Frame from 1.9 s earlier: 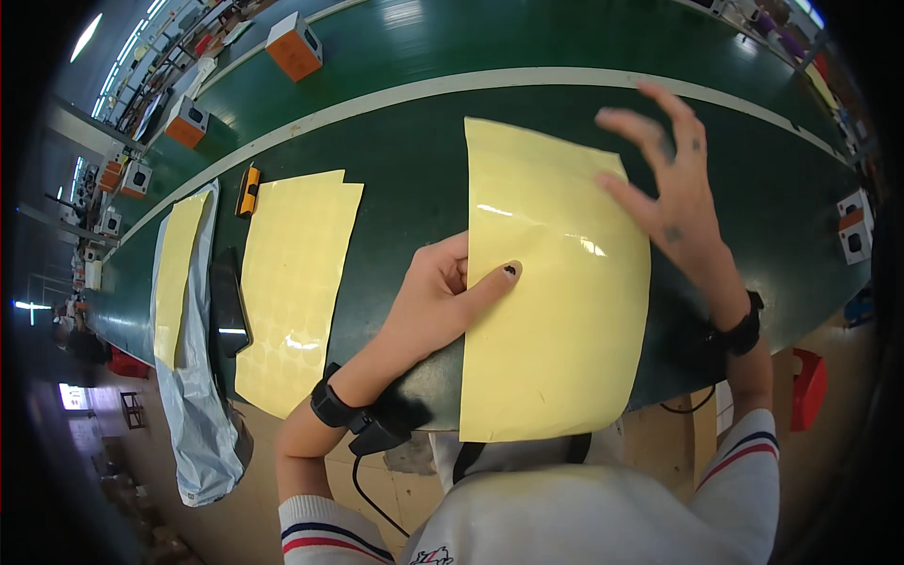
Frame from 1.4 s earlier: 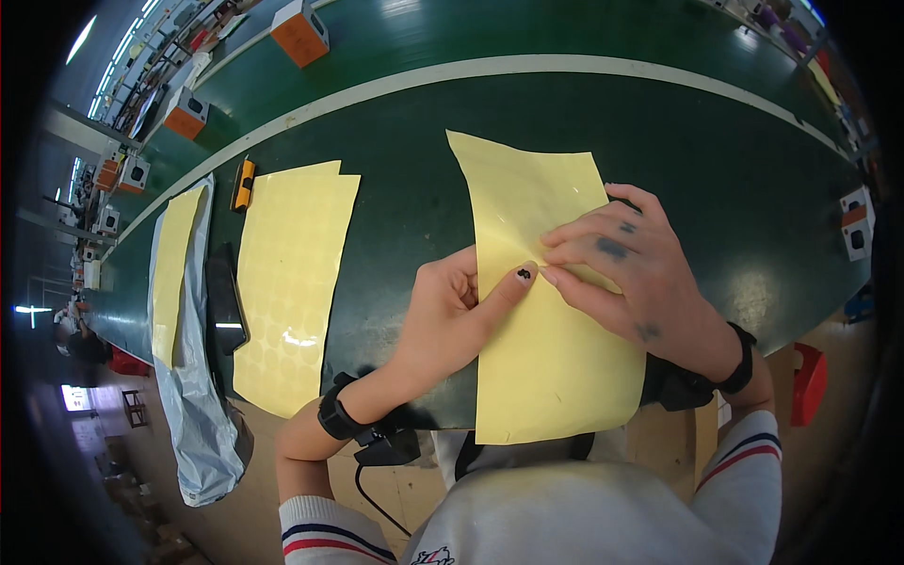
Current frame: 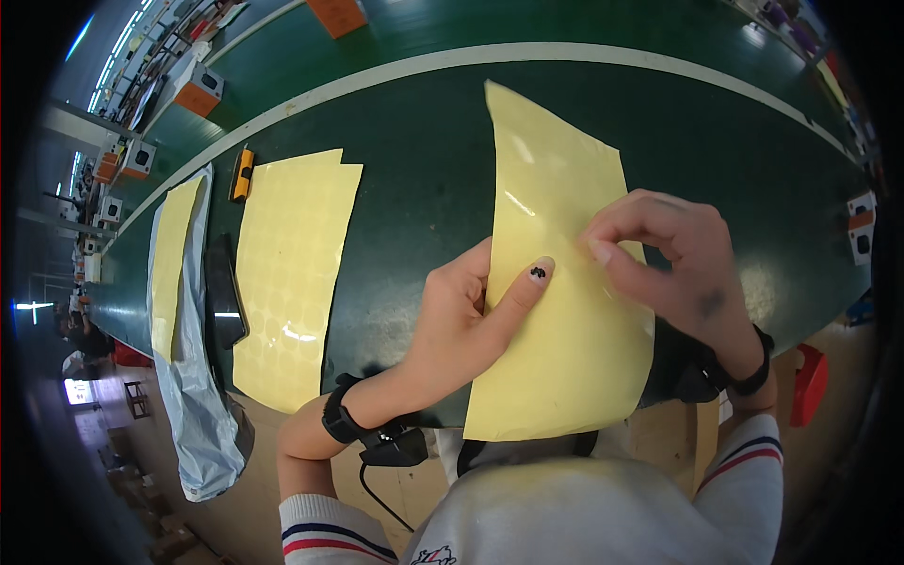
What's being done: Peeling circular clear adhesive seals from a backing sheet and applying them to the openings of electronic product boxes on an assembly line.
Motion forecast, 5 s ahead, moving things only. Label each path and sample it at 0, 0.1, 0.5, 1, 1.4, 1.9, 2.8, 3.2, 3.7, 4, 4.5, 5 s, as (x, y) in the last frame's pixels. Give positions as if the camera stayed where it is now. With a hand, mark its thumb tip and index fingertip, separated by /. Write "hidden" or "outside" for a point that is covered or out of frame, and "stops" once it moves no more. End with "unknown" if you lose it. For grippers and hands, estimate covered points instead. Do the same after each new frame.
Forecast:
yellow seal backing sheet: (565, 275) (563, 271) (547, 270) (554, 262) stops
white and orange product box: (336, 14) (336, 14) (336, 14) outside outside (480, 60) (564, 365) (563, 363) (557, 359) (559, 356) (819, 233) (855, 179)
clear round adhesive seal: (583, 243) (594, 228) (571, 223) (572, 241) (588, 239) (629, 152) (584, 306) (577, 313) (572, 322) hidden hidden hidden
left hand: (547, 271)/(549, 252) (539, 256)/(540, 241) (491, 259)/(425, 162) outside outside (471, 121)/(452, 49) (511, 424)/(550, 369) (510, 420)/(552, 368) (508, 423)/(547, 353) (509, 370)/(535, 275) (511, 365)/(533, 275) (497, 301)/(463, 208)
right hand: (603, 251)/(600, 233) (613, 226)/(604, 216) (586, 213)/(573, 221) (582, 225)/(570, 233) (600, 219)/(590, 220) (645, 152)/(631, 154) (608, 294)/(607, 287) (607, 315)/(604, 307) (640, 477)/(642, 435) (583, 400)/(571, 324) (816, 259)/(849, 238) (712, 256)/(733, 220)

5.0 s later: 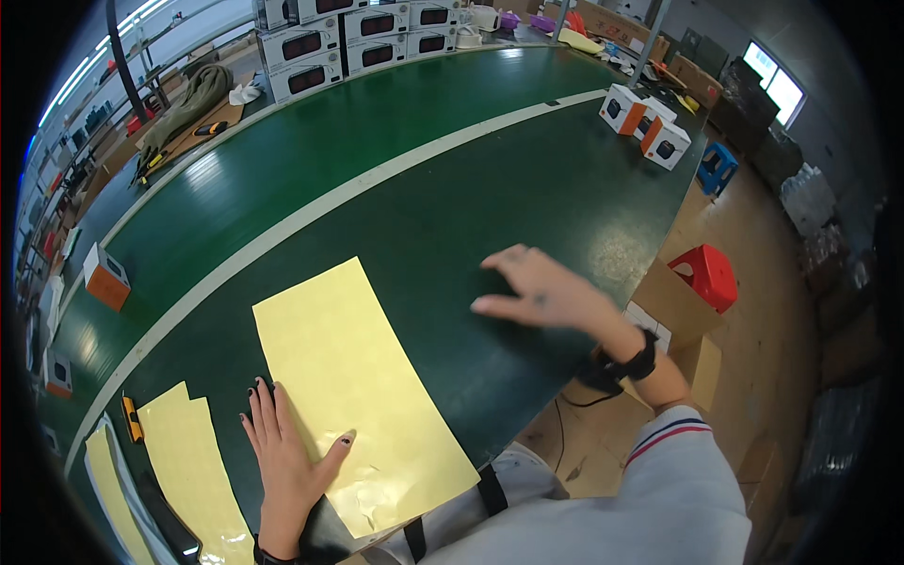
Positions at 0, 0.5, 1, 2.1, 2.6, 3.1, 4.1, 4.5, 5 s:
yellow seal backing sheet: (362, 393) (351, 392) (351, 394) (303, 401) (216, 411) (218, 406) (307, 382) stops
white and orange product box: (106, 275) (106, 275) (106, 275) (106, 275) (106, 275) (106, 275) (106, 275) (177, 202) (172, 242)
clear round adhesive seal: hidden hidden hidden hidden hidden (297, 425) (354, 361) (365, 352) (393, 232)
left hand: (343, 441)/(278, 389) (332, 433)/(290, 387) (319, 420)/(274, 373) (299, 438)/(287, 411) (299, 447)/(288, 432) (302, 450)/(288, 433) (206, 390)/(149, 344) (192, 182)/(165, 181) (198, 277)/(192, 238)
right hand: (488, 304)/(498, 258) (396, 408)/(392, 333) (417, 431)/(390, 349) (353, 413)/(332, 403) (324, 428)/(303, 424) (321, 420)/(303, 423) (367, 356)/(361, 359) (380, 343)/(376, 348) (414, 221)/(415, 226)

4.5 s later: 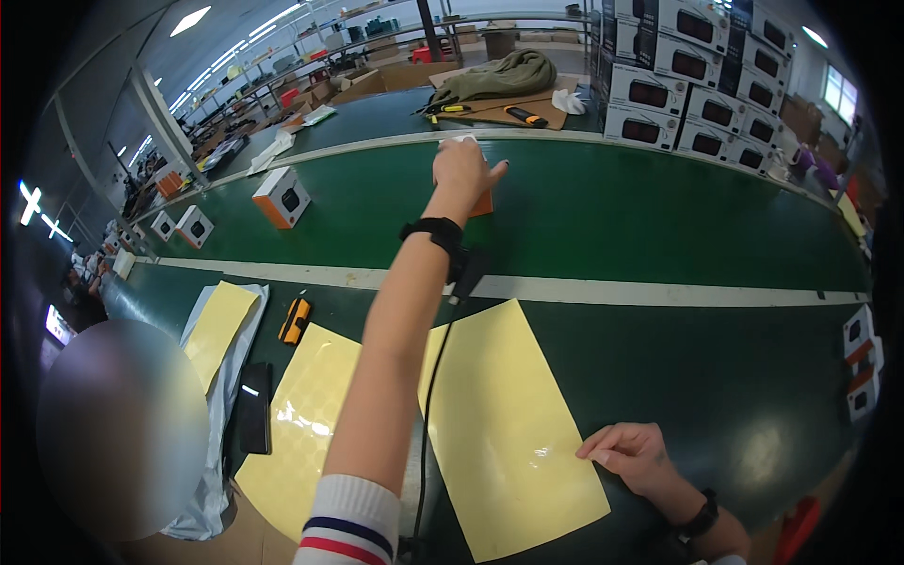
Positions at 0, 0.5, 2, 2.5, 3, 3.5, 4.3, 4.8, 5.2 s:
yellow seal backing sheet: (508, 431) (508, 431) (508, 431) (508, 431) (508, 431) (508, 431) (531, 423) (509, 428) (509, 428)
white and orange product box: (475, 177) (525, 297) (518, 559) (531, 564) (667, 528) (818, 387) (859, 373) stops
white and orange product box: (281, 196) (281, 196) (281, 196) (281, 196) (281, 196) (281, 196) (281, 196) (350, 189) (373, 190)
clear round adhesive seal: (578, 453) (689, 395) (531, 532) hidden hidden hidden hidden hidden hidden
left hand: (495, 163)/(465, 142) (490, 300)/(507, 258) outside outside (466, 510)/(505, 446) (471, 517)/(504, 451) (484, 473)/(508, 413) (359, 185)/(339, 157) (375, 178)/(361, 160)
right hand: (594, 456)/(590, 458) (711, 400)/(708, 403) (567, 551)/(576, 549) outside (607, 531)/(656, 507) (813, 408)/(837, 398) (553, 517)/(543, 470) outside/(637, 540) unknown

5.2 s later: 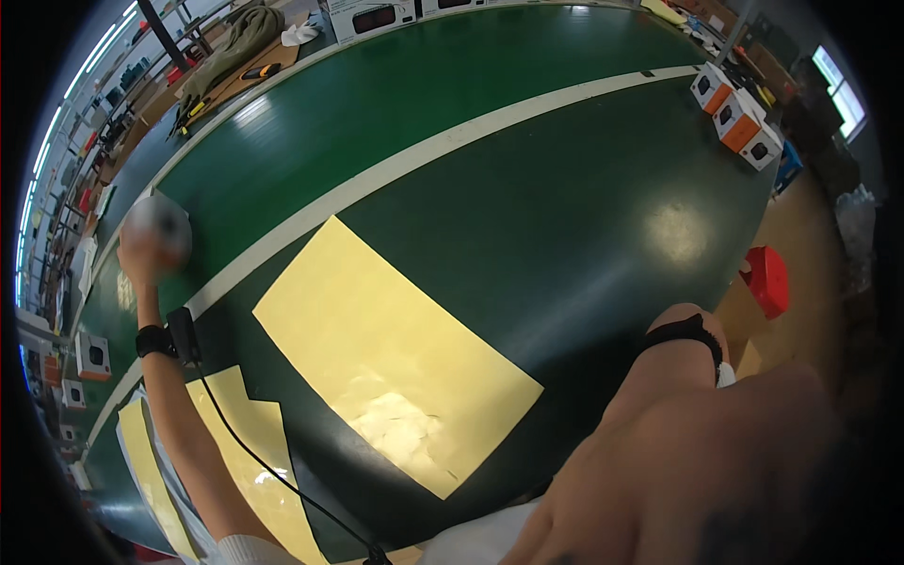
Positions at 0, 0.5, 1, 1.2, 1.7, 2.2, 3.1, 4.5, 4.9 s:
yellow seal backing sheet: (393, 356) (393, 356) (408, 336) (426, 329) (431, 336) (498, 366) (500, 391) (490, 403) (489, 403)
white and orange product box: (158, 233) (231, 332) (291, 426) (284, 405) (271, 392) stops
left hand: (153, 222)/(136, 215) (209, 374)/(174, 336) (302, 463)/(259, 433) (292, 439)/(250, 410) (283, 427)/(243, 401) (429, 430)/(429, 400) (463, 465)/(455, 456) (456, 471)/(444, 470) (452, 473)/(443, 473)

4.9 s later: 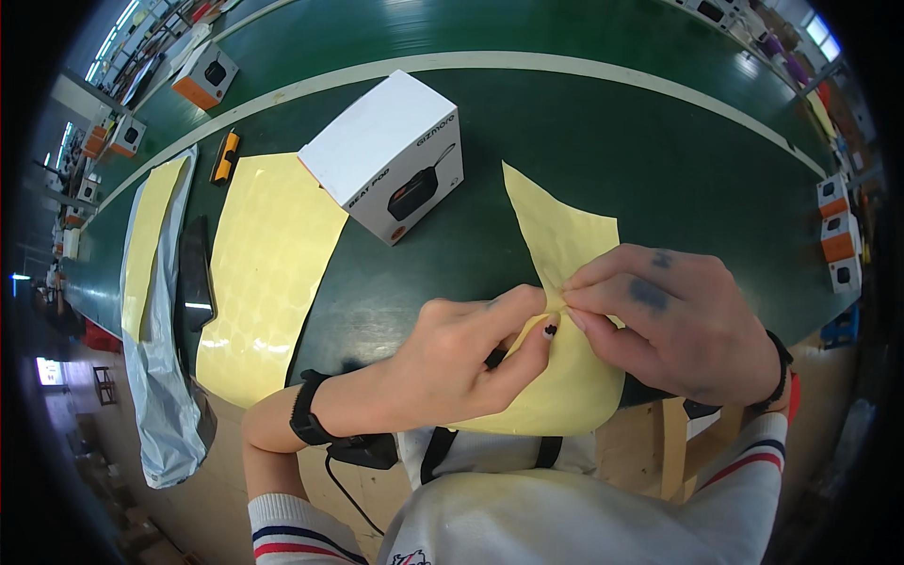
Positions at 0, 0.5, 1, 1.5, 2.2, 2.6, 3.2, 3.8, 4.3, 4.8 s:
yellow seal backing sheet: (562, 311) (565, 312) (559, 313) (558, 312) (560, 298) (518, 261) (515, 289) (474, 252) stops
white and orange product box: (384, 155) (384, 155) (384, 155) (384, 155) (384, 155) (384, 155) (384, 155) (366, 137) (350, 130) (293, 109)
clear round adhesive seal: hidden hidden hidden hidden hidden hidden (513, 243) (375, 45) (348, 115) (366, 121)
left hand: (538, 334)/(534, 326) (533, 334)/(532, 320) (534, 329)/(526, 321) (533, 327)/(525, 322) (510, 310)/(506, 301) (485, 295)/(485, 261) (494, 303)/(492, 272) (424, 226)/(400, 205) (433, 234)/(405, 231) (429, 229)/(409, 230)
right hand: (587, 323)/(597, 303) (594, 306)/(588, 292) (585, 309)/(581, 293) (583, 309)/(581, 297) (623, 205)/(615, 199) (541, 262)/(536, 207) (529, 243)/(526, 217) (387, 30)/(397, 35) (355, 89)/(364, 92) (383, 109)/(376, 107)

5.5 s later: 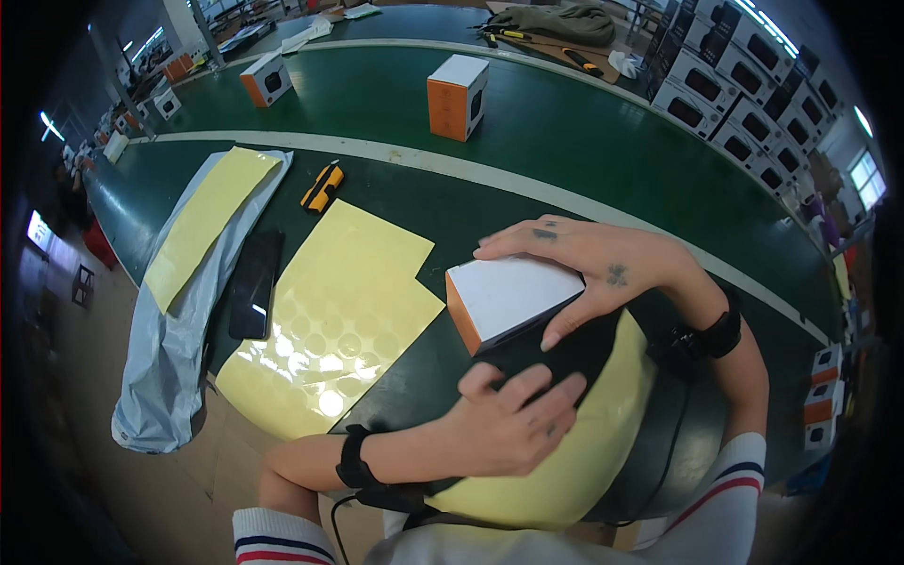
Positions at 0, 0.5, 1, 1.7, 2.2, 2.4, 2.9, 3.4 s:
yellow seal backing sheet: (586, 438) (597, 449) (611, 431) (561, 373) (605, 405) (594, 403) (562, 438) (553, 445)
white and orange product box: (511, 298) (730, 333) (819, 430) stops
white and orange product box: (458, 97) (458, 97) (458, 97) (527, 118) (564, 277) stops
left hand: (551, 421)/(547, 411) (544, 449)/(543, 447) (538, 416)/(555, 401) (523, 325)/(532, 301) (539, 387)/(548, 370) (538, 388)/(544, 371) (538, 399)/(546, 381) (545, 400)/(548, 385)
right hand: (545, 333)/(486, 254) (737, 342)/(755, 304) (624, 226)/(637, 159) (511, 137)/(563, 79) (670, 279)/(677, 220) (743, 313)/(777, 266) (592, 417)/(595, 404) (590, 411)/(587, 400)

